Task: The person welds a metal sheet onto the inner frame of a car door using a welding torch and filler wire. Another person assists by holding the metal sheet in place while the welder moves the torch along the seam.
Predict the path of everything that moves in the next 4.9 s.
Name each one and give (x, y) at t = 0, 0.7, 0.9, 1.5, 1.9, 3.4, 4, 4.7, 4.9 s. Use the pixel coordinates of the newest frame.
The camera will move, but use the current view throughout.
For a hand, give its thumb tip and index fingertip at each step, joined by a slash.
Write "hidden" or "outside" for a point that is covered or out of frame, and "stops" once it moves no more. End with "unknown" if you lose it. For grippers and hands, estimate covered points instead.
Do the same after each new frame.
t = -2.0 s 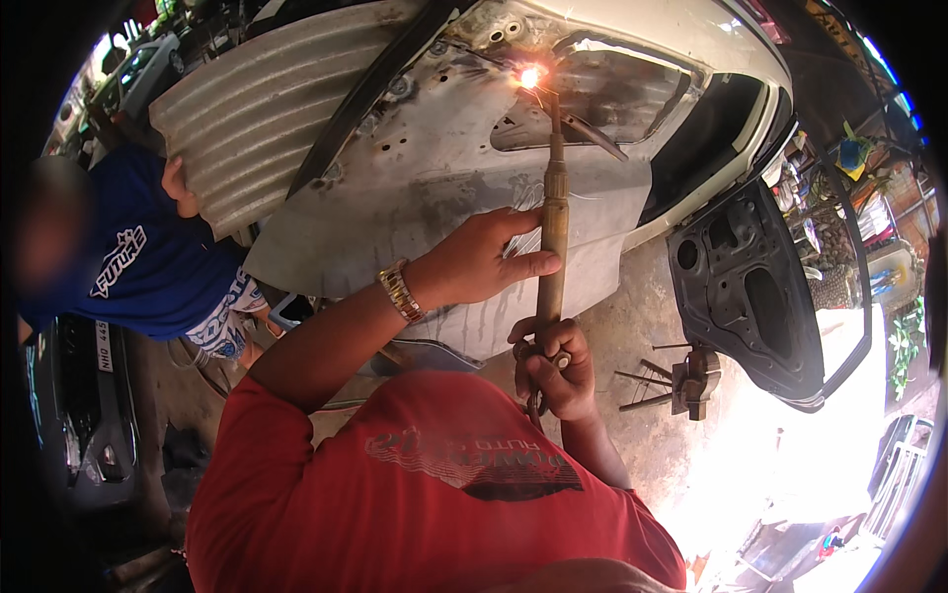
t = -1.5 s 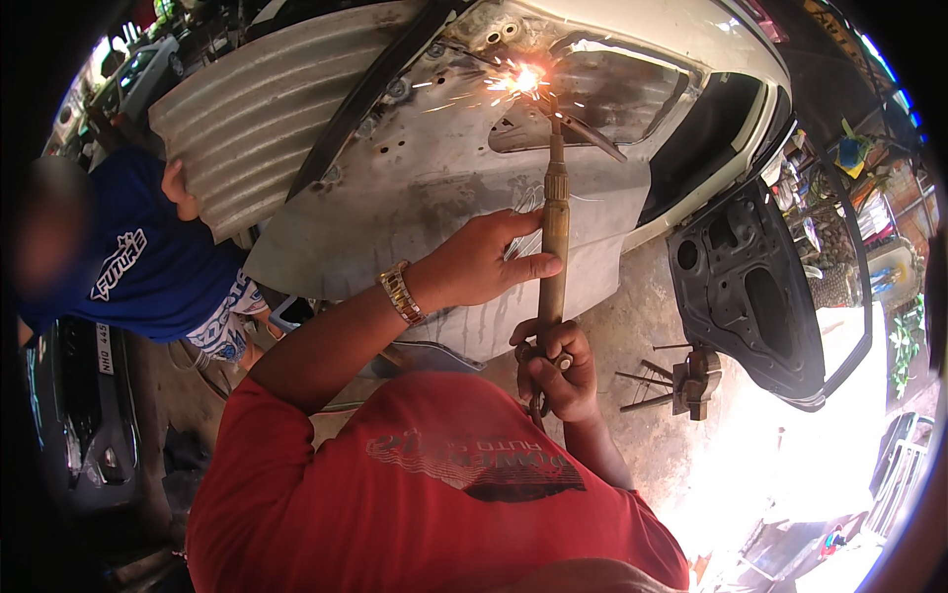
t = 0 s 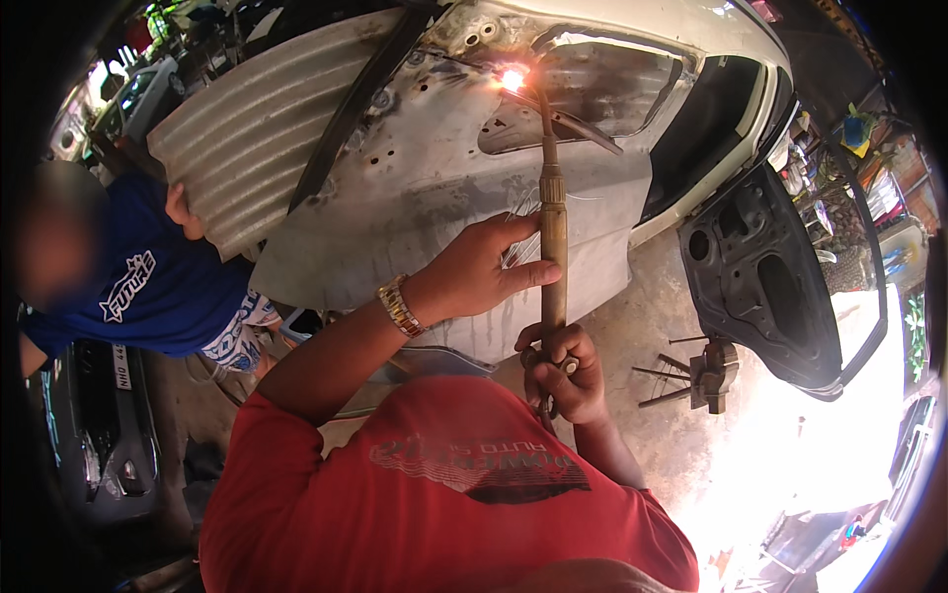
brass welding torch: (554, 230) (553, 233) (553, 231) (565, 227) (606, 214) (554, 220) stops
coiled silver filler wire: (520, 203) (521, 206) (521, 204) (531, 199) (412, 104) (470, 99) stops
left hand: (554, 278)/(558, 223) (551, 278)/(553, 229) (552, 277)/(553, 227) (552, 264)/(556, 205) (417, 135)/(410, 70) (457, 125)/(471, 76) stops
right hand: (540, 366)/(556, 361) (543, 367)/(557, 361) (541, 365)/(558, 357) (557, 365)/(573, 355) (617, 353)/(616, 338) (577, 352)/(583, 336) (574, 354)/(579, 339) stops

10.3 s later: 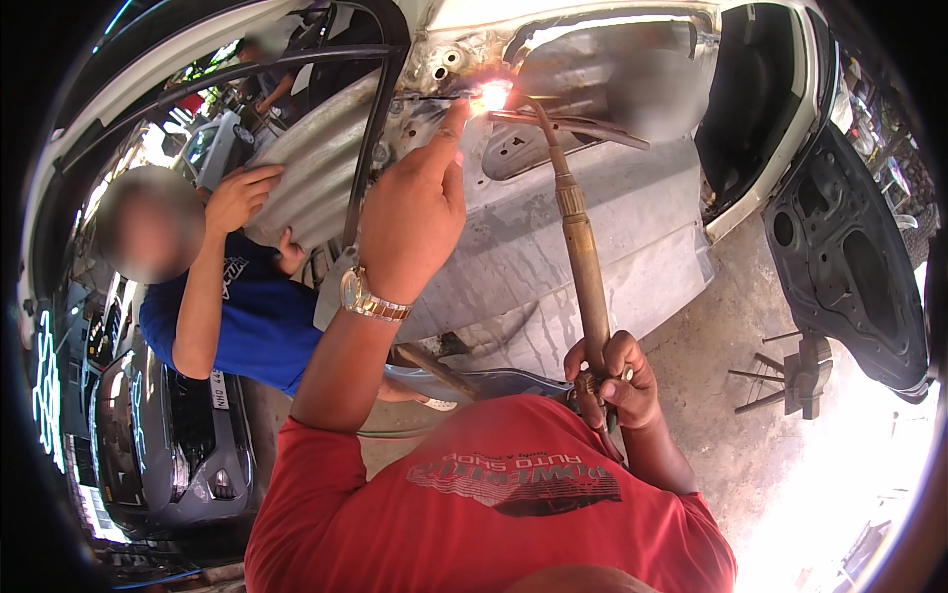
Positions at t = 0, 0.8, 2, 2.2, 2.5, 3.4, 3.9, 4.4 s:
coiled silver filler wire: (461, 141) (471, 147) (472, 188) (466, 189) (461, 197) stops
left hand: (456, 160)/(467, 109) (466, 164)/(477, 111) (469, 216)/(470, 150) (471, 220)/(453, 161) (470, 223)/(451, 206) stops

